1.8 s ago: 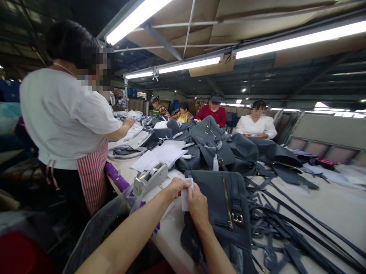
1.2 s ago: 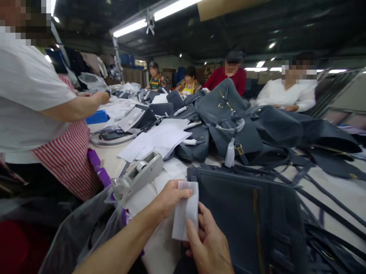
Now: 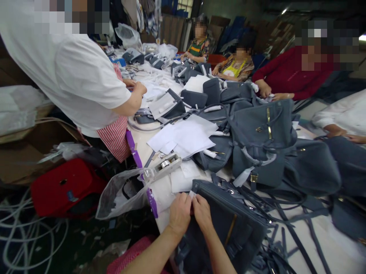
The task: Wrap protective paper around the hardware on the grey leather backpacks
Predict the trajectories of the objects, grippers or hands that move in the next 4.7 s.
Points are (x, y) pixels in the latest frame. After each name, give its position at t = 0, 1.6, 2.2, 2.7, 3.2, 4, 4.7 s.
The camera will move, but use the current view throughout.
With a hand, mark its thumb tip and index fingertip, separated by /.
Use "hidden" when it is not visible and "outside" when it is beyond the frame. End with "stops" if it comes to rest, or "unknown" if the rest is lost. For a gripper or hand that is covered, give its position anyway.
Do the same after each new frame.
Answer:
white protective paper: (192, 196) hidden hidden (196, 205) (195, 204) (197, 203) (194, 205)
grey leather backpack with gold zipper: (226, 228) hidden hidden (212, 225) (215, 224) (215, 223) (218, 231)

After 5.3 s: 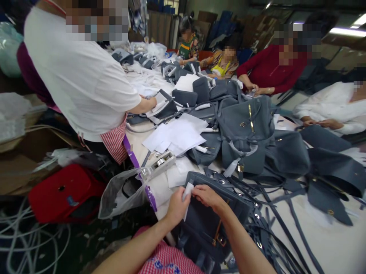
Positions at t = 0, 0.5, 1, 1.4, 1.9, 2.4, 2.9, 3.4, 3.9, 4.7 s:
white protective paper: (188, 195) (187, 195) (186, 192) (189, 188) (185, 201) (185, 203) (185, 193) (184, 196) (182, 202) (182, 203)
grey leather backpack with gold zipper: (213, 222) (213, 220) (213, 218) (213, 219) (215, 219) (215, 217) stops
left hand: (188, 195)/(189, 194) (188, 195)/(186, 179) (186, 194)/(189, 184) (187, 197)/(193, 188) (188, 191)/(187, 187) (186, 197)/(189, 190) (186, 201)/(191, 193) (184, 200)/(190, 193) (183, 197)/(180, 193) (184, 193)/(180, 196)
right hand: (191, 191)/(195, 196) (188, 188)/(196, 196) (188, 189)/(193, 196) (190, 190)/(193, 197) (187, 193)/(192, 199) (182, 194)/(184, 194) (182, 198)/(184, 195) (181, 197)/(183, 195) (186, 188)/(180, 189) (188, 182)/(180, 187)

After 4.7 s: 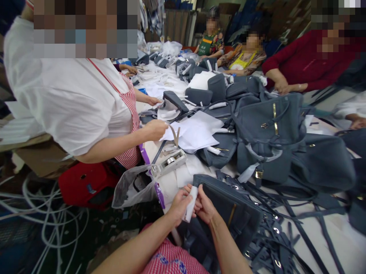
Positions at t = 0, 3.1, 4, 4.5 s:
white protective paper: (190, 203) (199, 198) (199, 197) (201, 200)
grey leather backpack with gold zipper: (225, 221) (217, 214) (217, 212) (226, 221)
left hand: (193, 193)/(189, 196) (202, 193)/(205, 191) stops

